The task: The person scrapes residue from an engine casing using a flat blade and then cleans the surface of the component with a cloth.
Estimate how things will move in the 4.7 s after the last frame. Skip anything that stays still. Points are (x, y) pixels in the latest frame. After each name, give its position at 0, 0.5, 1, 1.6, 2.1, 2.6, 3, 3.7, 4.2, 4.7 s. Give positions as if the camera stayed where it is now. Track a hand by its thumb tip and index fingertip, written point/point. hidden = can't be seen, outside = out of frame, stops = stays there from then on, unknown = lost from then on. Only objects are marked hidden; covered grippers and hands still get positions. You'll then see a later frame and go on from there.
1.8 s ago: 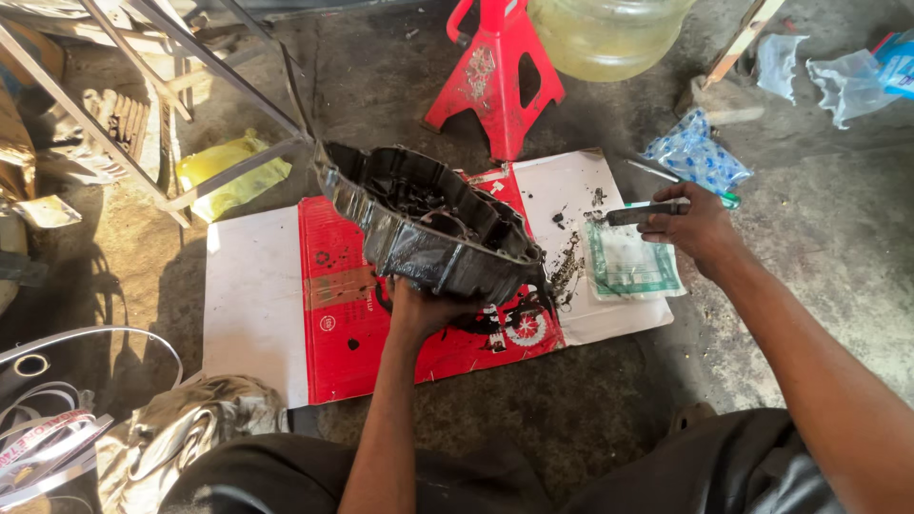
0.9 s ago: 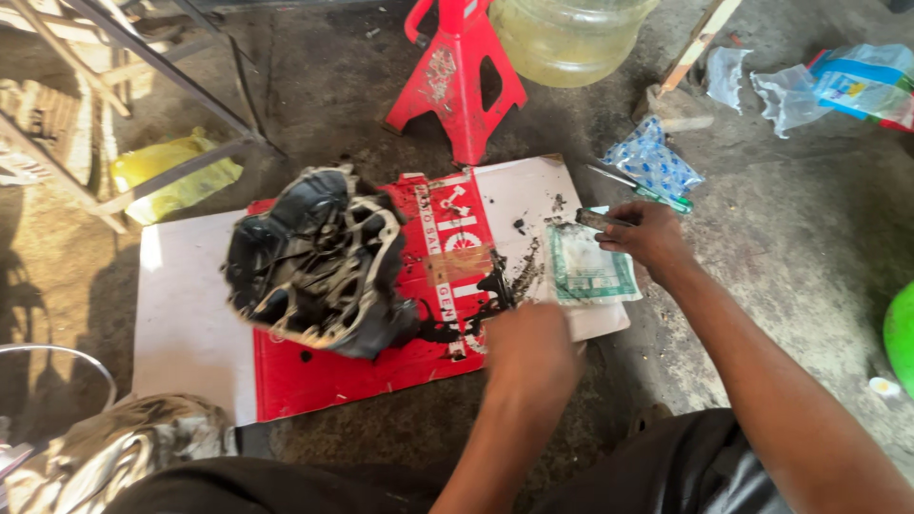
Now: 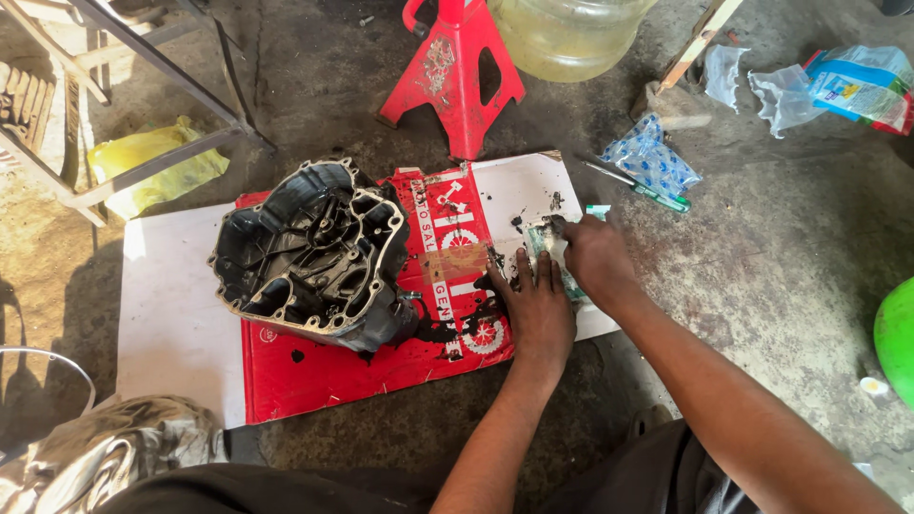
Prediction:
black metal engine casing: (311, 254) (311, 254) (311, 254) (311, 254) (311, 254) (311, 254) (311, 254) (323, 251) (375, 236) (454, 224)
flat metal scraper blade: (558, 224) (558, 237) (577, 228) (582, 268) (609, 242) (575, 269) (571, 247) (532, 264) (515, 259) (542, 219)
green and white cloth: (557, 253) (565, 249) (575, 259) (572, 253) (576, 260) (572, 252) (592, 272) (579, 277) stops
left hand: (555, 297)/(549, 259) (559, 296)/(550, 258) (568, 302)/(550, 261) (565, 305)/(549, 260) (565, 309)/(548, 261) (562, 305)/(550, 260) (575, 312)/(566, 270) (252, 289)/(239, 324) (354, 234)/(306, 205) (485, 223)/(382, 151)
right hand: (571, 245)/(565, 242) (578, 266)/(572, 263) (594, 233)/(597, 231) (588, 273)/(603, 293) (602, 247)/(637, 277) (597, 279)/(604, 269) (593, 251)/(599, 257) (541, 245)/(543, 250) (521, 243)/(523, 247) (563, 206)/(566, 193)

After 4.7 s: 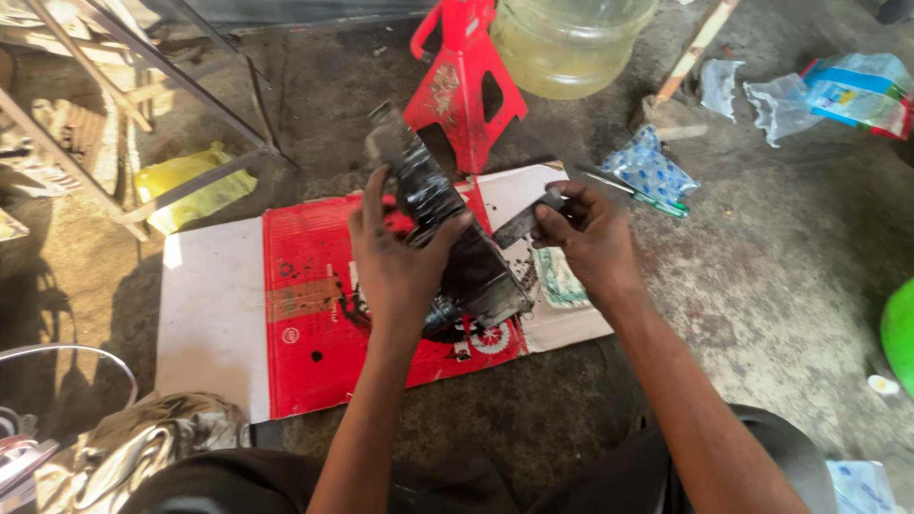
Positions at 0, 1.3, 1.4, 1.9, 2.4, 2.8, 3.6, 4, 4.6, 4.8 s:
black metal engine casing: (446, 228) (419, 201) (425, 199) (448, 188) (439, 179) stops
flat metal scraper blade: (526, 221) (495, 188) (485, 196) (511, 199) (521, 177) (511, 177) (528, 176) (519, 181) (504, 191) (516, 184)
left hand: (468, 224)/(376, 164) (381, 123)/(344, 100) (382, 123)/(356, 115) (453, 212)/(430, 116) (435, 185)/(410, 108) (431, 189)/(407, 112) stops
right hand: (543, 208)/(547, 196) (492, 188)/(512, 165) (481, 200)/(501, 172) (512, 206)/(534, 174) (506, 185)/(529, 166) (505, 186)/(533, 136) (510, 187)/(537, 153) (505, 196)/(532, 163) (490, 213)/(510, 179) (502, 197)/(526, 161)

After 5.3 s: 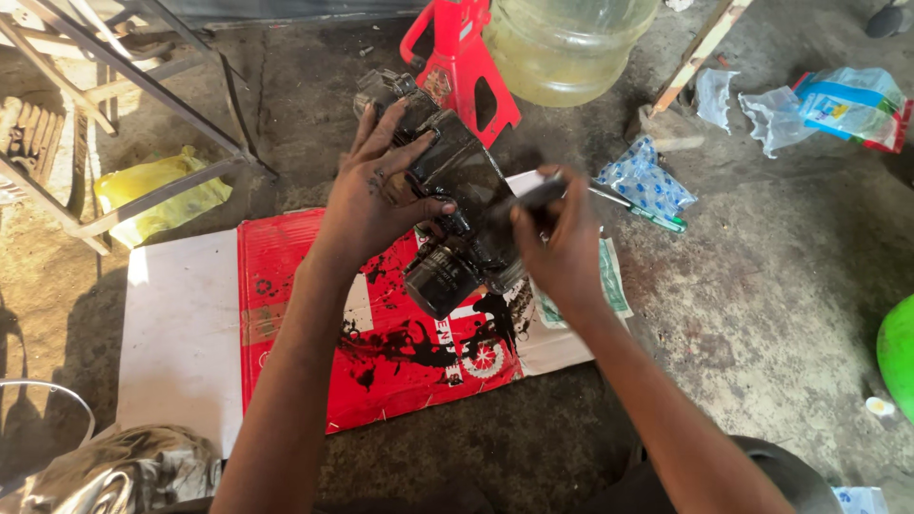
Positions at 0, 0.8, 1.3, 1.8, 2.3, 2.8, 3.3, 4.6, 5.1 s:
black metal engine casing: (448, 188) (461, 192) (459, 190) (462, 187) (459, 187) (460, 186) (458, 189) (475, 193) (475, 190)
flat metal scraper blade: (534, 197) (553, 181) (548, 179) (553, 183) (538, 192) (503, 200) (535, 214) (541, 193) (513, 183)
left hand: (450, 214)/(436, 135) (455, 223)/(439, 152) (455, 223)/(437, 155) (453, 220)/(435, 150) (456, 222)/(436, 152) (456, 215)/(434, 145) (448, 212)/(426, 144) (448, 233)/(460, 161) (458, 247)/(479, 168)
right hand: (525, 211)/(555, 172) (531, 199)/(564, 171) (531, 198)/(558, 170) (529, 201)/(556, 170) (527, 200)/(553, 161) (500, 212)/(526, 160) (532, 216)/(563, 175) (530, 195)/(558, 162) (513, 196)/(520, 177)

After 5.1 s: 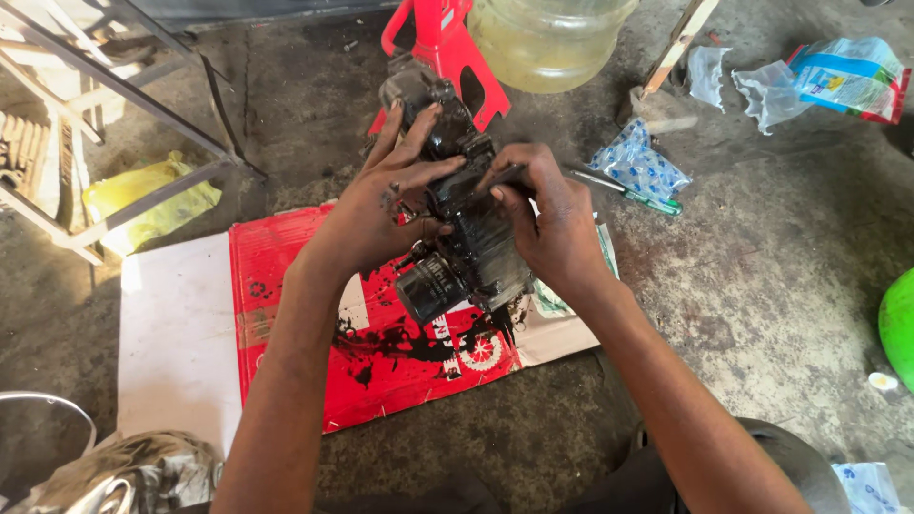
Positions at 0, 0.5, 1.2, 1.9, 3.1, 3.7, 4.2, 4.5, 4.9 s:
flat metal scraper blade: (497, 177) (484, 226) (484, 238) (484, 224) (495, 239) (489, 221) (497, 246) (488, 251) (479, 234)
right hand: (498, 190)/(503, 170) (486, 230)/(483, 202) (491, 240)/(489, 218) (497, 221)/(500, 212) (501, 233)/(503, 220) (503, 230)/(503, 217) (512, 245)/(514, 231) (502, 246)/(501, 232) (488, 243)/(489, 226)

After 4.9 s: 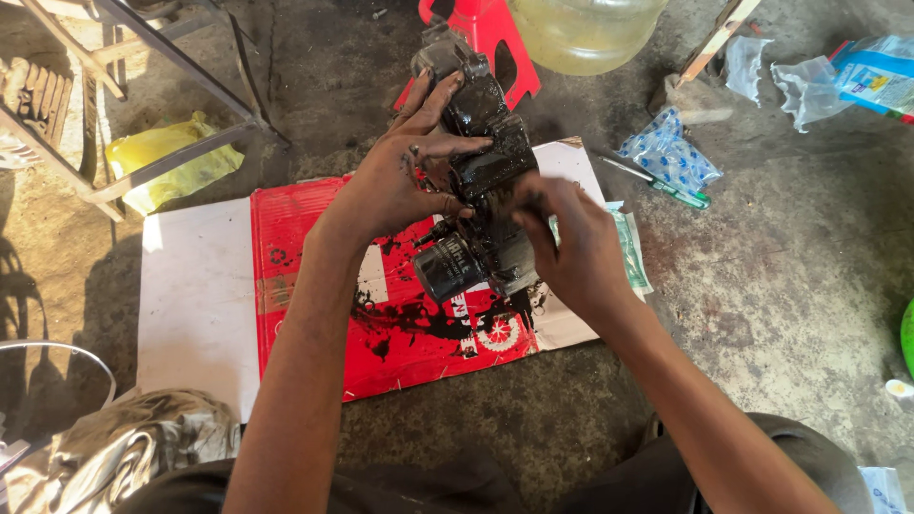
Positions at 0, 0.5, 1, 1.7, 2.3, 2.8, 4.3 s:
flat metal scraper blade: (511, 204) (499, 207) (492, 206) (512, 204) (508, 225) (505, 194) (519, 220)
right hand: (519, 215)/(523, 196) (510, 208)/(511, 196) (504, 215)/(506, 206) (515, 212)/(525, 201) (516, 221)/(519, 214) (517, 203)/(521, 191) (521, 215)/(525, 198)

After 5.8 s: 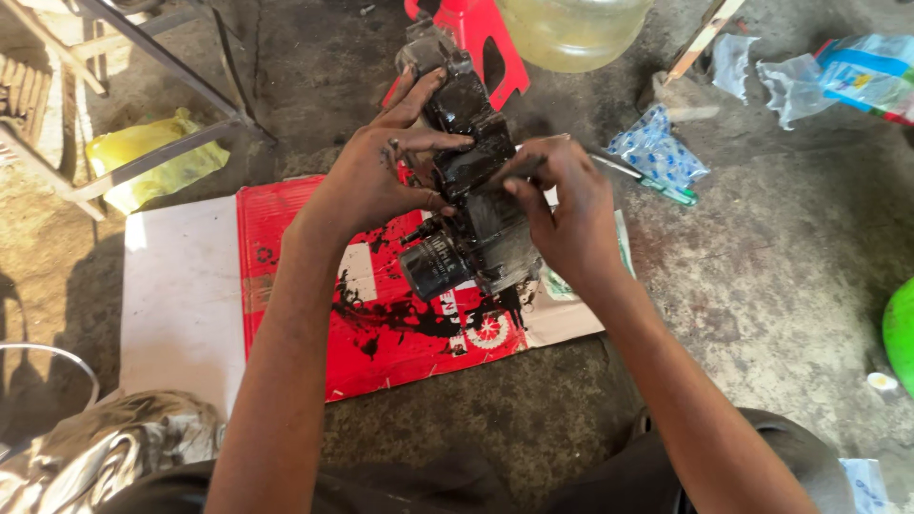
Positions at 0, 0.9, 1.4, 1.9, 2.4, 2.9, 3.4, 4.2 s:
flat metal scraper blade: (514, 171) (523, 205) (525, 162) (522, 194) (535, 175) (539, 166) (540, 195) (558, 188)
right hand: (514, 190)/(518, 178) (523, 205)/(529, 182) (517, 187)/(522, 158) (527, 200)/(532, 180) (533, 178)/(539, 163) (537, 185)/(545, 172) (540, 192)/(545, 178) (558, 201)/(577, 184)

